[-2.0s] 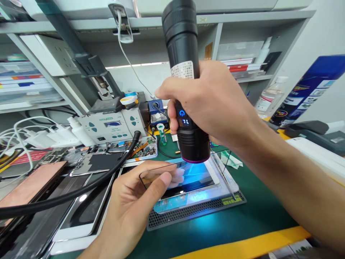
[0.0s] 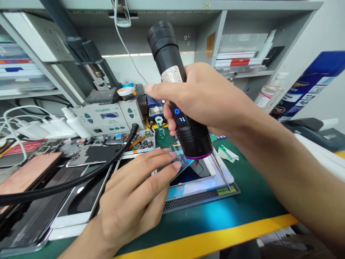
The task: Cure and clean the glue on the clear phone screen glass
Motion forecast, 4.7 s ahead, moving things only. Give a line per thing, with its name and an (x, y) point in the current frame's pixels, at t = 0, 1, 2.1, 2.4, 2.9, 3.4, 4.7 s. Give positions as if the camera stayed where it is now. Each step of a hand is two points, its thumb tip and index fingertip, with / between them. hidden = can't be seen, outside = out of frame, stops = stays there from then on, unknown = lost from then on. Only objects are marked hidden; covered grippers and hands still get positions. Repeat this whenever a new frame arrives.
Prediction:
black UV flashlight: (180, 94) (179, 104) (182, 106) (182, 100) (183, 93) (187, 82) (185, 70)
clear phone screen glass: (174, 164) (176, 165) (175, 159) (177, 159) (182, 161) (183, 166) (185, 168)
left hand: (162, 178)/(183, 171) (166, 173)/(179, 165) (167, 170)/(171, 157) (171, 168)/(175, 158) (170, 167)/(174, 156) (169, 161)/(174, 153) (175, 159)/(171, 149)
right hand: (152, 95)/(167, 114) (151, 93)/(173, 105) (149, 90)/(171, 97) (154, 84)/(170, 92) (157, 74)/(171, 88) (154, 63)/(172, 87) (128, 50)/(174, 84)

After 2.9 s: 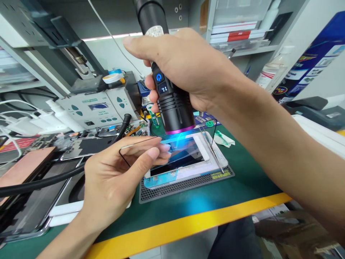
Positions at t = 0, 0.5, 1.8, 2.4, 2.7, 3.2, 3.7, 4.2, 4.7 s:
black UV flashlight: (164, 66) (163, 48) (150, 22) (141, 11) hidden hidden hidden hidden hidden
clear phone screen glass: (170, 145) (170, 151) (173, 153) (175, 154) (176, 154) (176, 150) (173, 151) stops
left hand: (157, 152)/(160, 141) (156, 146)/(160, 138) (161, 144)/(159, 134) (157, 145)/(160, 136) (155, 143)/(160, 137) (151, 144)/(157, 136) stops
right hand: (128, 41)/(147, 60) (116, 19)/(144, 55) unknown

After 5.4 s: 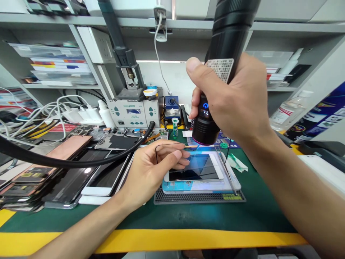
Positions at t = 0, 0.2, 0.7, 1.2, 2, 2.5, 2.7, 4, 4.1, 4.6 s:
black UV flashlight: (220, 72) (219, 74) (213, 97) (211, 101) (211, 99) (210, 99) (208, 99) (230, 70) (233, 69) (225, 80)
clear phone screen glass: (194, 155) (194, 154) (196, 156) (195, 159) (196, 164) (196, 166) (196, 166) (188, 158) (192, 158) (197, 164)
left hand: (184, 150)/(185, 147) (185, 155)/(188, 153) (183, 165)/(198, 160) (181, 167)/(200, 165) (184, 171)/(204, 169) (183, 171)/(201, 167) (184, 170)/(201, 167) (182, 162)/(190, 153) (183, 159)/(189, 151) (187, 155)/(187, 149)
right hand: (188, 60)/(199, 86) (185, 56)/(201, 92) (185, 76)/(199, 94) (183, 81)/(195, 99) (180, 82)/(196, 114) (179, 83)/(194, 117) (179, 81)/(194, 116) (196, 38)/(209, 84) (200, 39)/(212, 77) (198, 53)/(209, 78)

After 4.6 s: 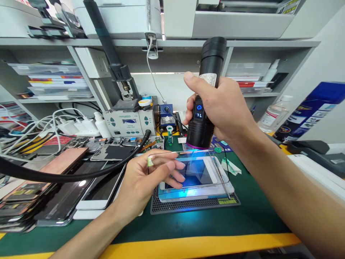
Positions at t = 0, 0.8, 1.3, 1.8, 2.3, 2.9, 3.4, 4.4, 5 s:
black UV flashlight: (206, 95) (218, 89) (194, 161) (199, 164) (203, 168) (206, 170) (202, 151) (176, 50) (187, 68)
clear phone screen glass: (188, 171) (161, 140) (150, 128) (157, 144) (161, 145) (163, 159) (164, 154) (151, 152) (156, 146)
left hand: (178, 163)/(179, 157) (159, 150)/(156, 140) (145, 147)/(142, 143) (135, 148)/(153, 147) (142, 153)/(160, 152) (158, 168)/(163, 136) (169, 161)/(158, 135) (170, 155)/(160, 140) (171, 155)/(161, 142)
right hand: (182, 74)/(193, 93) (195, 71)/(205, 87) (166, 146)/(178, 149) (175, 154)/(183, 152) (179, 154)/(187, 156) (181, 152)/(185, 160) unknown

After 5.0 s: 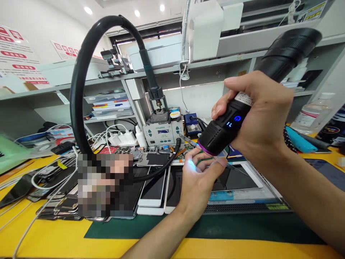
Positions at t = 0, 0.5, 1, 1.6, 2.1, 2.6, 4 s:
black UV flashlight: (253, 95) (226, 111) (237, 103) (242, 102) stops
left hand: (224, 157)/(205, 147) (219, 155)/(199, 149) (220, 153)/(205, 150) stops
right hand: (225, 81)/(236, 98) (214, 94)/(221, 103) (214, 93)/(218, 108) (207, 99)/(215, 125) stops

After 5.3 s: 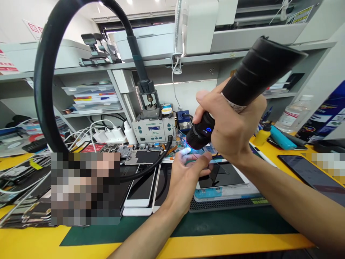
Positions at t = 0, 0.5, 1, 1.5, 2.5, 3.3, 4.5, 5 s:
black UV flashlight: (237, 94) (238, 93) (237, 92) (233, 95) (221, 103) (228, 100) (281, 69) (294, 68)
clear phone screen glass: (196, 148) (197, 149) (197, 148) (197, 148) (199, 150) (205, 157) (224, 184) (226, 187)
left hand: (210, 151)/(199, 152) (210, 152)/(199, 152) (211, 151)/(200, 152) (210, 151)/(195, 148) (209, 152)/(194, 147) (213, 162)/(206, 150) (220, 173)/(231, 158) (215, 176)/(232, 161)
right hand: (199, 95)/(209, 121) (200, 94)/(208, 120) (200, 91)/(201, 117) (208, 82)/(211, 104) (210, 83)/(214, 96) (212, 75)/(217, 94) (231, 61)/(264, 94) (216, 63)/(245, 79)

